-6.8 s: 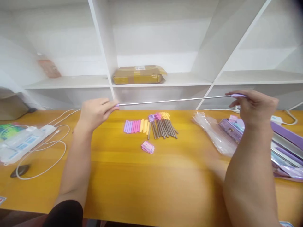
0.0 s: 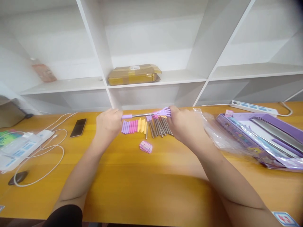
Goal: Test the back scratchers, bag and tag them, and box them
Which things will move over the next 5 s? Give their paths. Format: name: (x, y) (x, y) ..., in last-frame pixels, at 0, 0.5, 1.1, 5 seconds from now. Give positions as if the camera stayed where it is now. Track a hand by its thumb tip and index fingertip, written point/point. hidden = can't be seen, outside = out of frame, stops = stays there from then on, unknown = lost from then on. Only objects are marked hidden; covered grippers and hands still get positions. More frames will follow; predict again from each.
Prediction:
purple telescopic back scratcher: (142, 115) (140, 115) (140, 120) (165, 96)
left hand: (116, 117)/(117, 123) (114, 117)/(115, 122) (113, 119)/(114, 125) (100, 114)/(106, 113)
right hand: (171, 116)/(171, 118) (170, 114)/(165, 108) (164, 119)/(161, 115) (206, 89)/(204, 94)

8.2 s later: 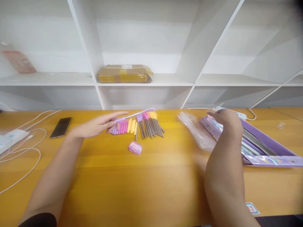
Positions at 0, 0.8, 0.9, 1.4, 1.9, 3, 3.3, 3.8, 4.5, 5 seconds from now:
purple telescopic back scratcher: (132, 116) (138, 108) (137, 106) (162, 102) (143, 112) (149, 120) (148, 121) (147, 121) (140, 123) (120, 109)
clear plastic sleeve bag: hidden (137, 132) (135, 130) (129, 124) (98, 107) (81, 100) (86, 100) (89, 101) (93, 98) (52, 90)
left hand: (117, 122)/(127, 119) (134, 125)/(137, 128) (133, 122)/(136, 126) (132, 122)/(134, 125) (99, 98)/(99, 101) (108, 103)/(106, 109) (111, 105)/(110, 111) (123, 112)/(121, 117) (129, 118)/(127, 119) (96, 99)/(95, 102)
right hand: (208, 112)/(215, 116) (134, 132)/(138, 129) (138, 124)/(143, 125) (158, 101)/(153, 108) (140, 129)/(140, 122) (155, 121)/(164, 134) (151, 121)/(161, 133) (149, 121)/(146, 117) (141, 125)/(145, 101) (148, 118)/(149, 126)

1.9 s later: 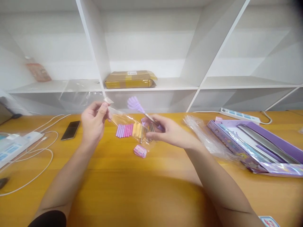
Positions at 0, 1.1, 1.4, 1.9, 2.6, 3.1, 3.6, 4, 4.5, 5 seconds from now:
purple telescopic back scratcher: (148, 116) (154, 123) (153, 124) (152, 125) (145, 126) (127, 113) (116, 119) (114, 116) (112, 119) (111, 112)
clear plastic sleeve bag: (107, 111) (93, 106) (97, 106) (99, 106) (102, 103) (70, 97) (99, 113) (101, 111) (108, 118) (106, 110)
left hand: (108, 103)/(108, 106) (117, 108)/(114, 113) (119, 109)/(117, 115) (129, 116)/(127, 120) (135, 122)/(133, 123) (106, 104)/(104, 107) (132, 119)/(131, 122) (127, 116)/(127, 117) (134, 119)/(134, 127) (132, 119)/(132, 123)
right hand: (145, 132)/(145, 125) (159, 125)/(169, 138) (156, 124)/(166, 136) (154, 124)/(151, 121) (146, 128)/(150, 106) (153, 122)/(154, 129) (148, 125)/(142, 126) (151, 123)/(148, 123) (150, 121)/(142, 121) (145, 126)/(149, 133)

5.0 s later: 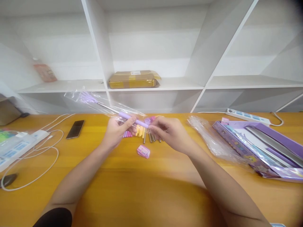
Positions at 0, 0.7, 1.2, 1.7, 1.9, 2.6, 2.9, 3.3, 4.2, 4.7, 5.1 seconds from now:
purple telescopic back scratcher: (115, 112) (118, 111) (121, 110) (126, 110) (128, 110) (137, 117) (148, 165) (141, 184) (146, 211) (143, 210) (143, 212)
clear plastic sleeve bag: (110, 109) (114, 106) (119, 107) (122, 104) (124, 105) (135, 113) (148, 165) (141, 181) (146, 203) (143, 203) (143, 203)
left hand: (136, 118)/(136, 122) (138, 120)/(139, 121) (137, 119)/(138, 122) (144, 135)/(143, 125) (147, 140)/(145, 124) (142, 135)/(146, 125) (147, 171)/(154, 165) (137, 150)/(137, 151) (148, 173)/(148, 172) (146, 167)/(143, 166) (144, 161)/(140, 167)
right hand: (149, 126)/(153, 133) (147, 134)/(148, 139) (142, 137)/(141, 135) (140, 131)/(150, 133) (141, 130)/(151, 137) (147, 126)/(151, 131) (142, 149)/(143, 151) (138, 167)/(137, 168) (148, 149)/(150, 148) (150, 145)/(149, 145) (154, 143)/(155, 145)

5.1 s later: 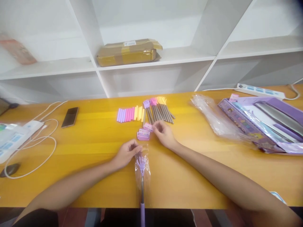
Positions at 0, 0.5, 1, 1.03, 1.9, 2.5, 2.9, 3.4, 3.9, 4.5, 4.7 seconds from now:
pink label card: (149, 127) (141, 161) (140, 149) (140, 149) (144, 133) (144, 134) (143, 137) (144, 144) (144, 145) stops
left hand: (143, 146)/(139, 150) (140, 142)/(137, 151) (133, 137)/(137, 149) (132, 137)/(137, 149) (142, 152)/(147, 145) (138, 145)/(143, 140) (136, 141)/(143, 138) (135, 141)/(144, 138) (134, 141)/(144, 138) (136, 141)/(143, 133) (136, 140)/(144, 135)
right hand: (153, 126)/(154, 128) (148, 165)/(147, 169) (148, 155)/(144, 156) (147, 155)/(145, 154) (148, 135)/(149, 135) (148, 137)/(150, 136) (148, 137)/(146, 135) (150, 139)/(145, 141) (151, 138)/(146, 137) (148, 137)/(145, 131) (151, 135)/(146, 133)

